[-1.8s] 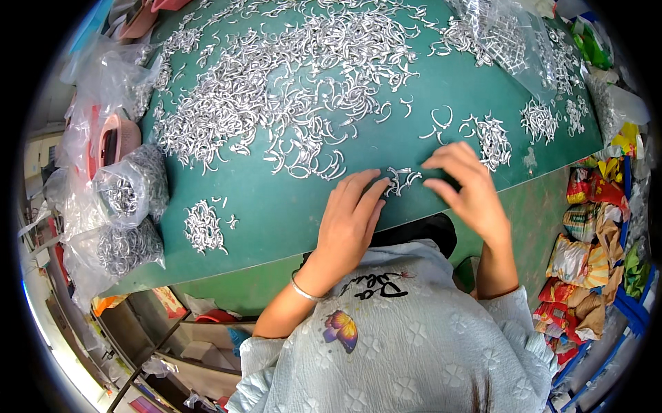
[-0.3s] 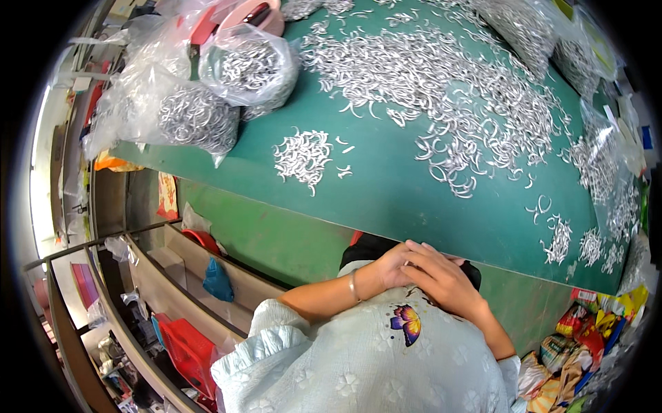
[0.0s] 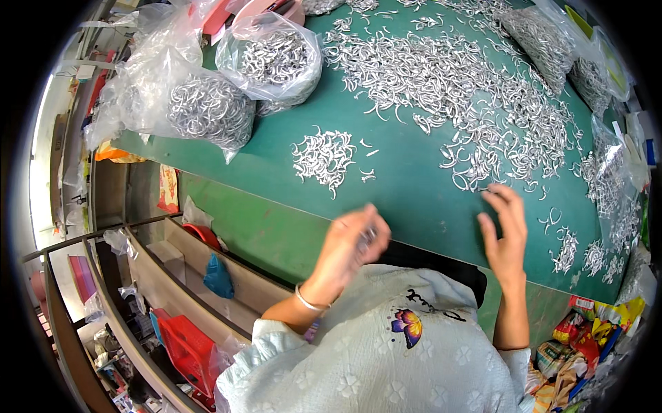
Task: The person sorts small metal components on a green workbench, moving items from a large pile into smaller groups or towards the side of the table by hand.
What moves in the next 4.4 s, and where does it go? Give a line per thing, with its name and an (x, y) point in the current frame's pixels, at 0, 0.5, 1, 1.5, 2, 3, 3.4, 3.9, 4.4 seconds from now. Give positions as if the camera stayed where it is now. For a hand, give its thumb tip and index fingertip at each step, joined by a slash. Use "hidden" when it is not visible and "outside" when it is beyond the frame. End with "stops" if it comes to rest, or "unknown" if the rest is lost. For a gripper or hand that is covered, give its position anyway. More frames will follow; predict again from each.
left hand: (370, 205)/(383, 233) (379, 166)/(379, 146) (423, 183)/(437, 161) (433, 193)/(447, 175) (435, 188)/(441, 181) (429, 190)/(436, 181) (437, 209)/(445, 193) (446, 219)/(461, 203) (446, 223)/(467, 203)
right hand: (482, 216)/(484, 196) (456, 163)/(459, 135) (524, 179)/(524, 167) (484, 202)/(481, 192) (474, 173)/(482, 153) (457, 202)/(458, 197) (468, 165)/(473, 163) (490, 151)/(495, 149) (484, 205)/(487, 191)

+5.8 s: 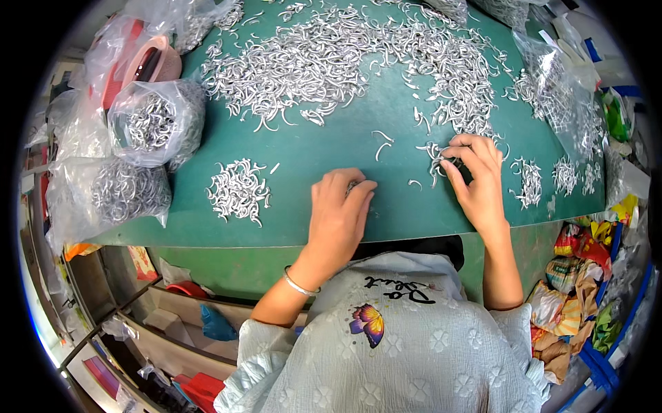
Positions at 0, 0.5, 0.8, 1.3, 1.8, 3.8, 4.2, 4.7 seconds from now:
small cluster of curved silver metal pieces: (352, 187) (341, 196) stops
left hand: (368, 197)/(374, 184) (394, 181)/(395, 169) (407, 184)/(407, 170) (416, 209)/(420, 200) (418, 208)/(422, 188) (411, 168)/(424, 137) (430, 189)/(441, 163) (415, 186)/(419, 177)
right hand: (446, 163)/(449, 153) (426, 175)/(430, 166) (447, 174)/(452, 163) (437, 150)/(441, 138) (443, 190)/(448, 175) (456, 187)/(450, 173) (481, 155)/(485, 145) (474, 157)/(478, 151)

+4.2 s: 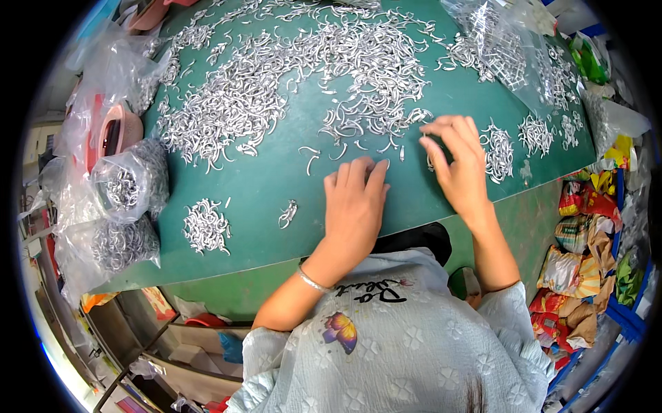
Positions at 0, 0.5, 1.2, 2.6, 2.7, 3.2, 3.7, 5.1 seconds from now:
left hand: (379, 187)/(381, 159) (362, 187)/(362, 178) (333, 186)/(333, 172) (388, 175)/(385, 164) (391, 186)/(390, 175) (400, 201)/(405, 188) (352, 201)/(352, 192) (335, 235)/(335, 218)
right hand: (424, 139)/(425, 128) (417, 143)/(419, 136) (422, 154)/(425, 148) (426, 174)/(431, 169) (412, 189)/(416, 182) (428, 152)/(431, 148) (437, 147)/(441, 142) (348, 195)/(346, 182)

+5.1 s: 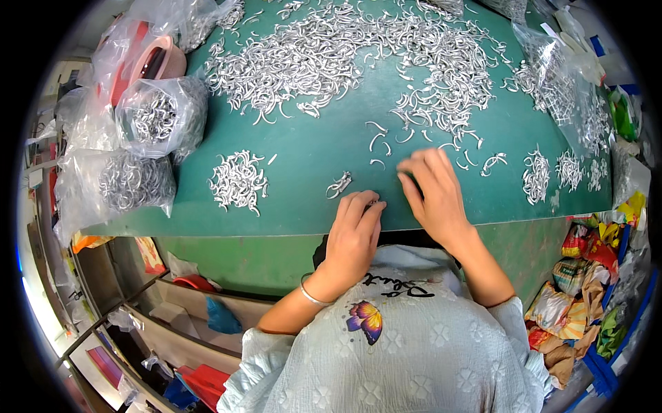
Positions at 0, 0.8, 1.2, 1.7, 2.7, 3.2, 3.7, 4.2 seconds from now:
small cluster of curved silver metal pieces: (339, 185) (339, 185) (411, 188) (482, 193) hidden hidden hidden hidden
left hand: (374, 218)/(380, 201) (321, 204)/(323, 191) (268, 190)/(267, 176) (341, 195)/(349, 182) (418, 168)/(430, 150) (450, 173)/(464, 157) (441, 141)/(449, 133) (442, 152)/(466, 140)
right hand: (399, 181)/(401, 167) (399, 202)/(404, 185) (338, 204)/(337, 185) (465, 188)/(476, 183) (465, 160)/(472, 154) (490, 181)/(499, 176) (485, 153)/(489, 147) (487, 150)/(490, 144)

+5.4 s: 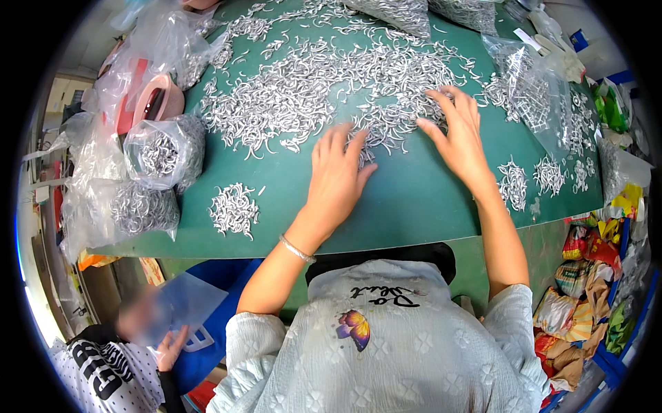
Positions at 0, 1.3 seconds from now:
left hand: (366, 161)/(368, 135) (350, 169)/(352, 146)
right hand: (415, 127)/(420, 101) (420, 153)/(419, 132)

